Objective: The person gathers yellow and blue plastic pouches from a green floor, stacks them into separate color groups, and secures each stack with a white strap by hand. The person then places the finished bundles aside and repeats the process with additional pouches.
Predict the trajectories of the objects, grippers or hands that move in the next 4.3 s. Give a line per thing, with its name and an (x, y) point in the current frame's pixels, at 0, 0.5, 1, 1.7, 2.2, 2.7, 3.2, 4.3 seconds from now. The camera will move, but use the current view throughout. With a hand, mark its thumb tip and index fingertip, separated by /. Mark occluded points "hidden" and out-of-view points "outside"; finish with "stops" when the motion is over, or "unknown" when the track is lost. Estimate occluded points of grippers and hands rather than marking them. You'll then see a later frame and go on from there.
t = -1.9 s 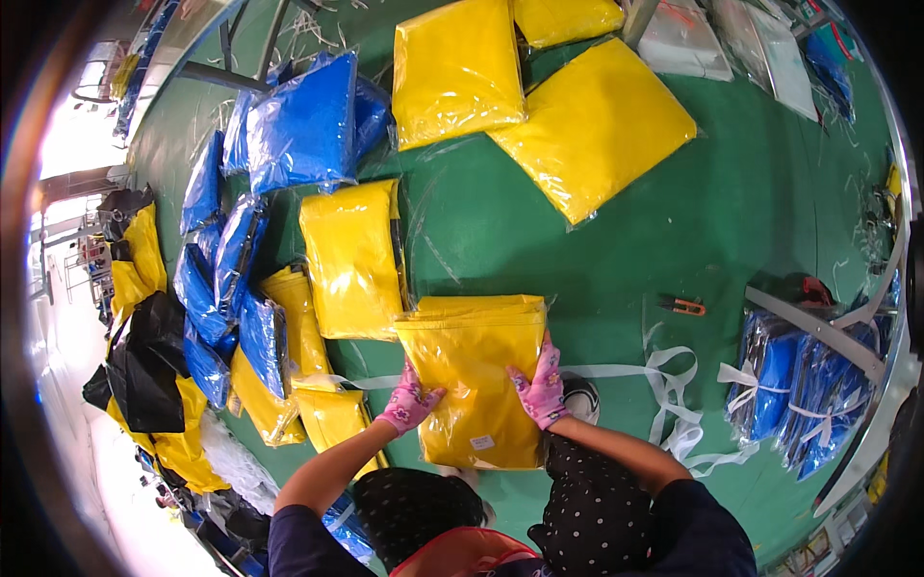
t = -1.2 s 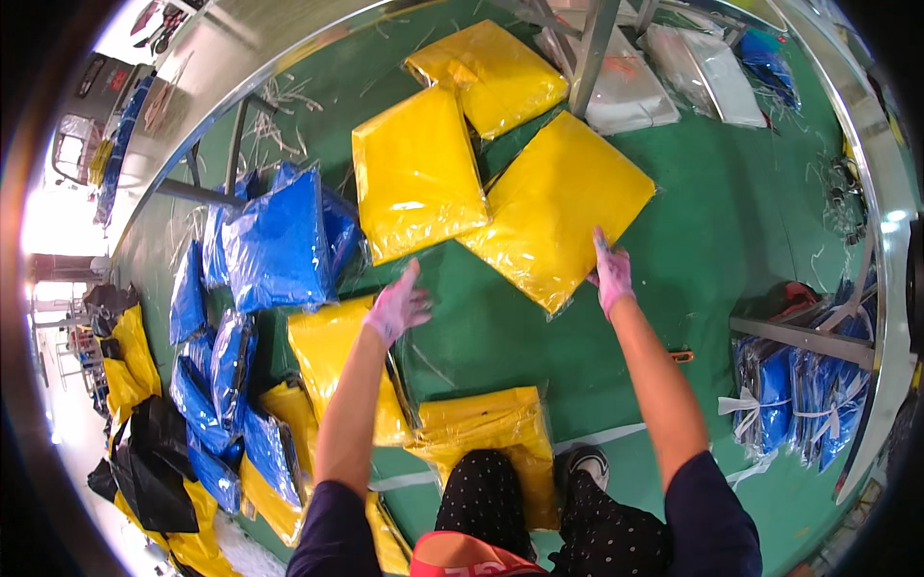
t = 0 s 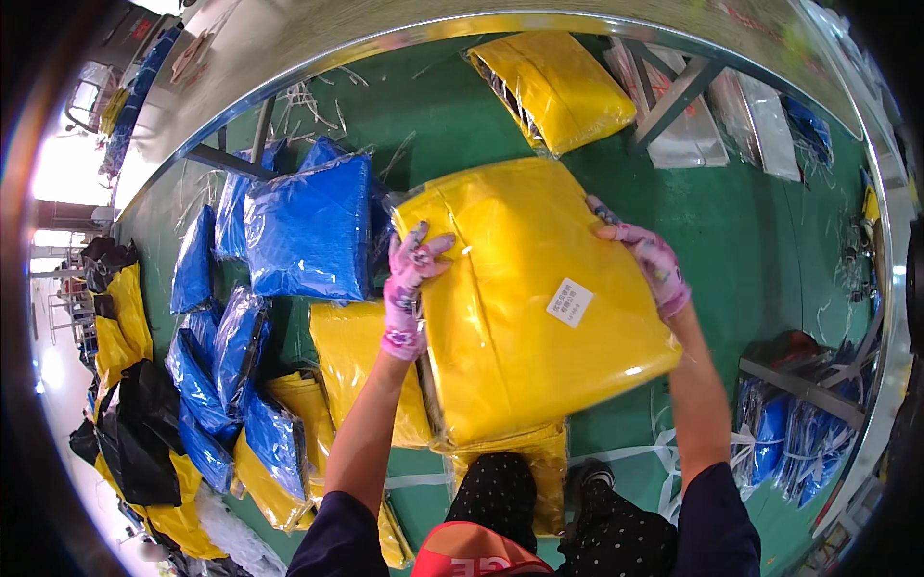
stack of yellow pouches: (520, 459) (520, 459) (520, 459) (505, 471) (506, 454) (512, 448) (502, 447) (502, 447)
yellow plastic pouch: (531, 300) (503, 275) (491, 375) (498, 496) (507, 465) stops
yellow plastic pouch: (553, 89) (553, 89) (553, 89) (553, 89) (553, 89) (521, 97) (536, 260) hidden
yellow plastic pouch: (361, 372) (361, 372) (361, 372) (361, 372) (361, 372) (361, 372) (371, 370) (560, 293)
left hand: (435, 275)/(446, 269) (440, 278)/(457, 274) (405, 409)/(399, 384) (438, 494)/(406, 466) (481, 434)/(472, 417) (481, 430)/(473, 416) (345, 386)/(331, 379) (502, 238)/(507, 250)
right hand: (628, 249)/(600, 228) (547, 250)/(545, 251) (564, 403)/(566, 350) (549, 501)/(568, 457) (525, 451)/(531, 425) (561, 168)/(535, 188) (652, 277)/(654, 275) (585, 312)/(612, 307)

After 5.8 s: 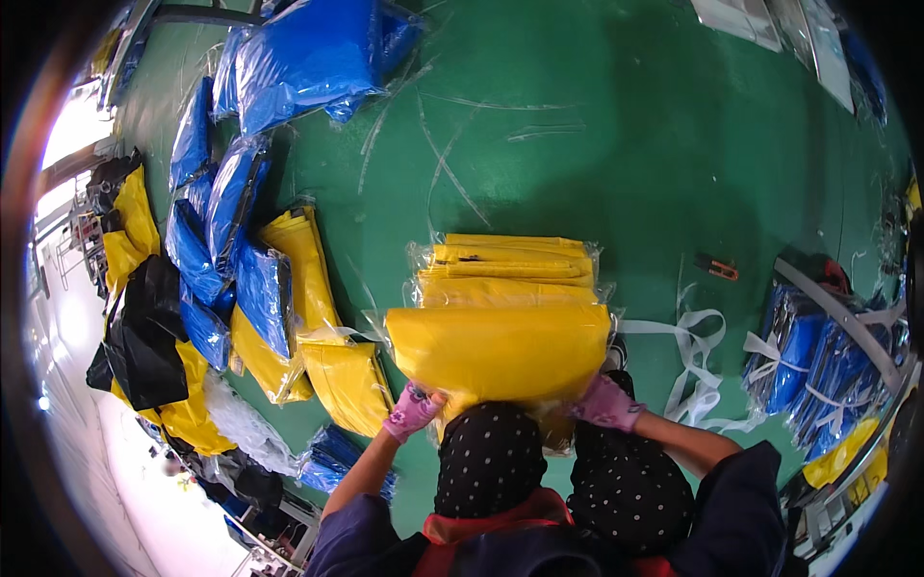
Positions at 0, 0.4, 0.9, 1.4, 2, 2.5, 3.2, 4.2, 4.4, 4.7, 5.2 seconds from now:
stack of yellow pouches: (505, 288) (519, 298) (505, 321) (508, 320) (508, 320) (508, 320) (508, 320) (508, 320) (508, 320) (508, 320) (509, 334)
yellow plastic pouch: (498, 353) (488, 318) hidden hidden hidden hidden hidden hidden hidden hidden hidden
yellow plastic pouch: (306, 274) (306, 274) (306, 274) (333, 264) (357, 212) (353, 225) (351, 256) (476, 356) (495, 399) (497, 400) (498, 365)
yellow plastic pouch: (346, 382) (346, 382) (346, 382) (346, 382) (369, 378) (390, 400) hidden hidden hidden hidden hidden
left hand: (446, 399)/(435, 361) (492, 294)/(470, 254) (489, 281)/(476, 246) (331, 306)/(342, 317) (343, 392)/(321, 390) (373, 430)/(367, 418) (298, 300)/(325, 276) (398, 398)/(405, 357) (440, 418)/(438, 391) (433, 401)/(430, 371) (494, 290)/(483, 264)
right hand: (556, 411)/(567, 358) (510, 302)/(533, 248) (535, 285)/(543, 246) (389, 253)/(398, 237) (387, 214)/(395, 203) (399, 227)/(401, 214) (388, 237)/(403, 221) (538, 428)/(570, 322) (538, 441)/(565, 373) (544, 424)/(552, 381) (511, 333)/(542, 277)

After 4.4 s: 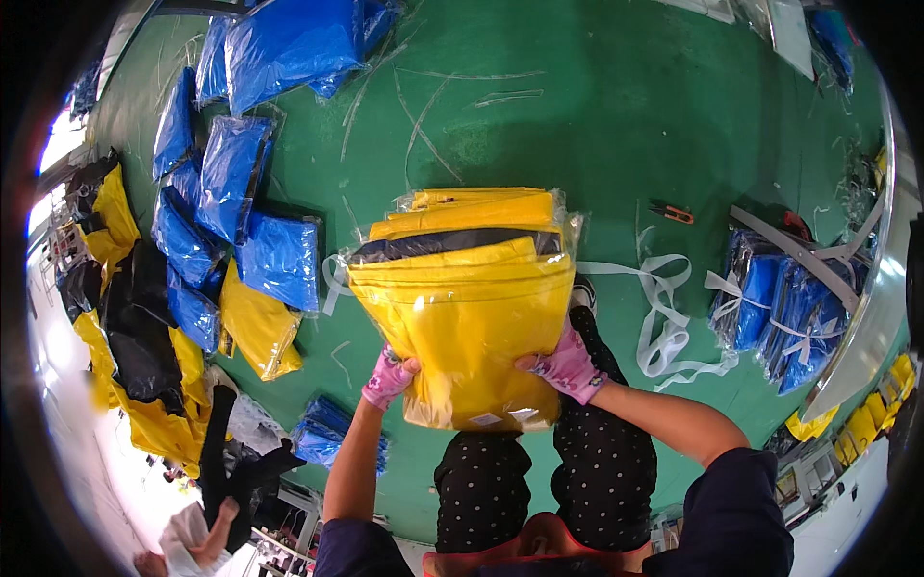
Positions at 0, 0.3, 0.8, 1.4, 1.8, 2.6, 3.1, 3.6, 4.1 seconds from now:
stack of yellow pouches: (469, 213) (469, 213) (463, 248) (430, 249) (442, 274) (352, 388) stops
yellow plastic pouch: (469, 329) (471, 330) (469, 290) (458, 259) (464, 273) hidden hidden hidden hidden
yellow plastic pouch: (260, 320) (260, 320) (260, 320) (260, 320) (260, 320) (255, 326) (306, 310) (331, 225) (502, 231)
yellow plastic pouch: (259, 366) (259, 366) (259, 366) (259, 366) (259, 366) (259, 366) (259, 366) (278, 344) (290, 341)
left hand: (420, 355)/(417, 333) (413, 332)/(409, 307) (462, 227)/(452, 207) (480, 206)/(473, 198) (306, 271)/(300, 276) (271, 334)/(280, 329) (335, 371)/(327, 358) (307, 349)/(310, 343) (348, 422)/(341, 400)
right hand: (511, 363)/(531, 301) (517, 355)/(522, 317) (479, 262)/(503, 214) (501, 222)/(515, 195) (522, 214)/(529, 188) (344, 310)/(355, 302) (338, 277)/(337, 261) (369, 238)/(385, 222) (530, 311)/(529, 286)

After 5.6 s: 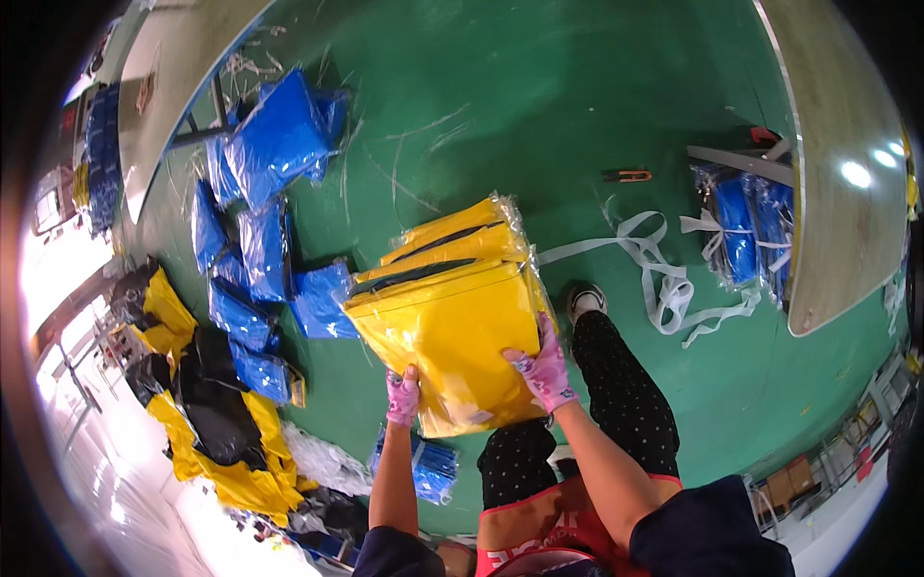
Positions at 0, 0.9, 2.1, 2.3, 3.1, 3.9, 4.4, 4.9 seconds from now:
stack of yellow pouches: (462, 238) (462, 238) (451, 256) (447, 263) (450, 281) stops
yellow plastic pouch: (455, 346) (470, 326) (454, 273) (449, 275) (454, 293) stops
white strap: (621, 242) (621, 242) (621, 242) (621, 242) (615, 241) (555, 287) (562, 291) (615, 281)
left hand: (409, 362)/(408, 352) (455, 346)/(452, 339) (437, 239)/(436, 227) (431, 233)/(430, 224) (378, 284)/(382, 284) (475, 365)/(484, 349) (527, 334)/(531, 326) (551, 397)/(577, 357)
right hand: (502, 348)/(535, 310) (491, 308)/(518, 270) (492, 209)/(497, 212) (491, 209)/(495, 205) (580, 216)/(578, 220) (507, 325)/(500, 304) (542, 347)/(526, 330) (556, 307)/(530, 301)

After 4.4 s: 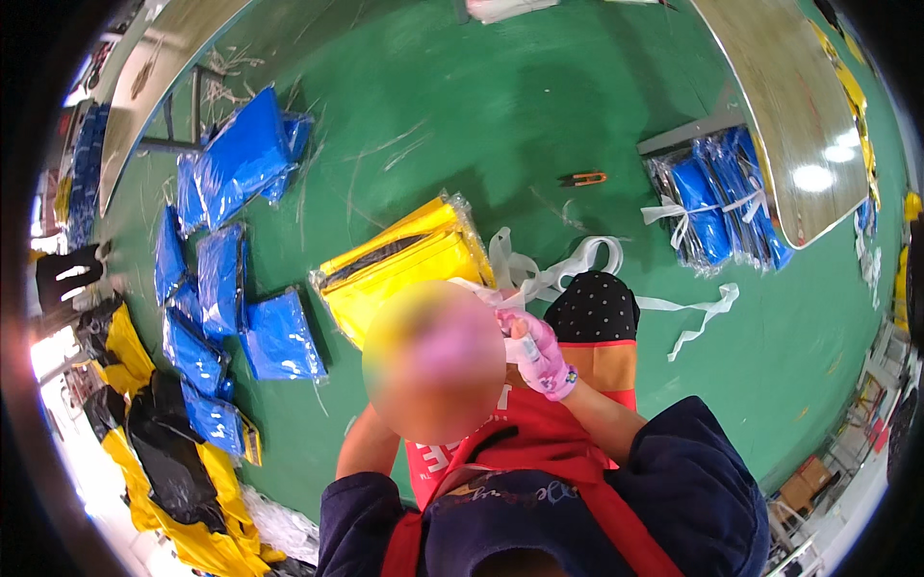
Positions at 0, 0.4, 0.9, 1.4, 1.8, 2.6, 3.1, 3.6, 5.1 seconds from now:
stack of yellow pouches: (404, 271) (404, 271) (404, 271) (404, 271) (404, 271) (404, 271) (404, 271) (439, 296) (396, 313)
yellow plastic pouch: (411, 281) (411, 281) (411, 281) (411, 281) (411, 281) (411, 281) (411, 281) (451, 297) hidden
white strap: (527, 286) (587, 259) (491, 252) (459, 303) (424, 324) (464, 354) (459, 336) (514, 317) (409, 335)
left hand: (491, 324)/(496, 320) (531, 349)/(555, 300) (414, 448)/(407, 430) (412, 435)/(391, 423) (420, 372)/(406, 361) (412, 424)/(423, 415) (459, 417)/(465, 413) (491, 386)/(493, 381) (414, 421)/(409, 404)
right hand: (511, 333)/(490, 318) (522, 283)/(491, 283) (388, 219)/(396, 204) (613, 348)/(605, 345) (405, 265)/(403, 279) (391, 253)/(384, 271) (360, 190)/(366, 199) (391, 211)/(399, 209) (469, 261)/(469, 265)

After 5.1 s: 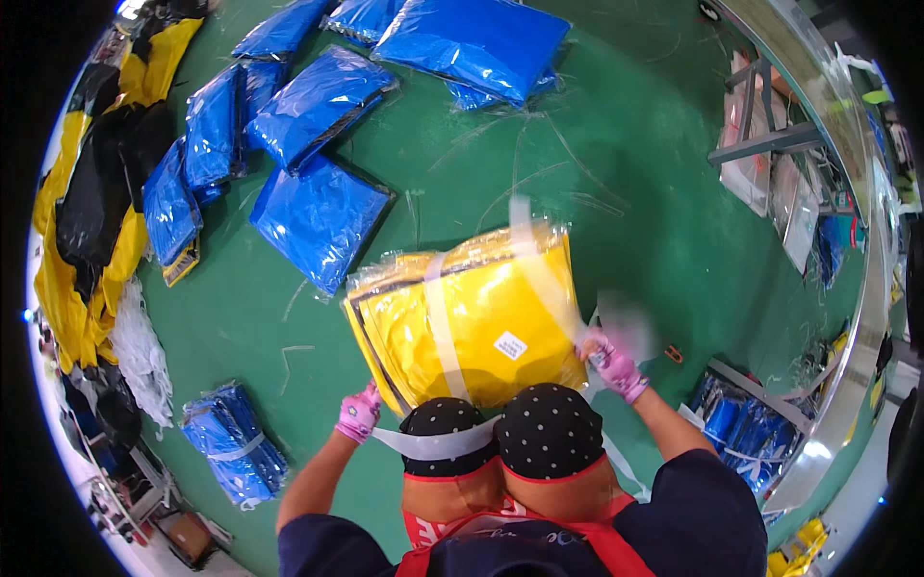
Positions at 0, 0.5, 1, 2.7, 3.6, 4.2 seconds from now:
stack of yellow pouches: (469, 320) (456, 286) stops
white strap: (448, 339) (473, 298) (453, 269) (450, 275) (377, 393) (420, 321)
left hand: (373, 405)/(382, 387) (366, 405)/(371, 407) (333, 412)/(354, 435) (366, 308)/(359, 310) (305, 462)/(318, 455) (302, 228)/(321, 238)
right hand: (585, 354)/(583, 357) (577, 328)/(586, 328) (589, 331)/(589, 342) (456, 238)/(450, 243) (375, 317)/(379, 320) (385, 318)/(384, 317)

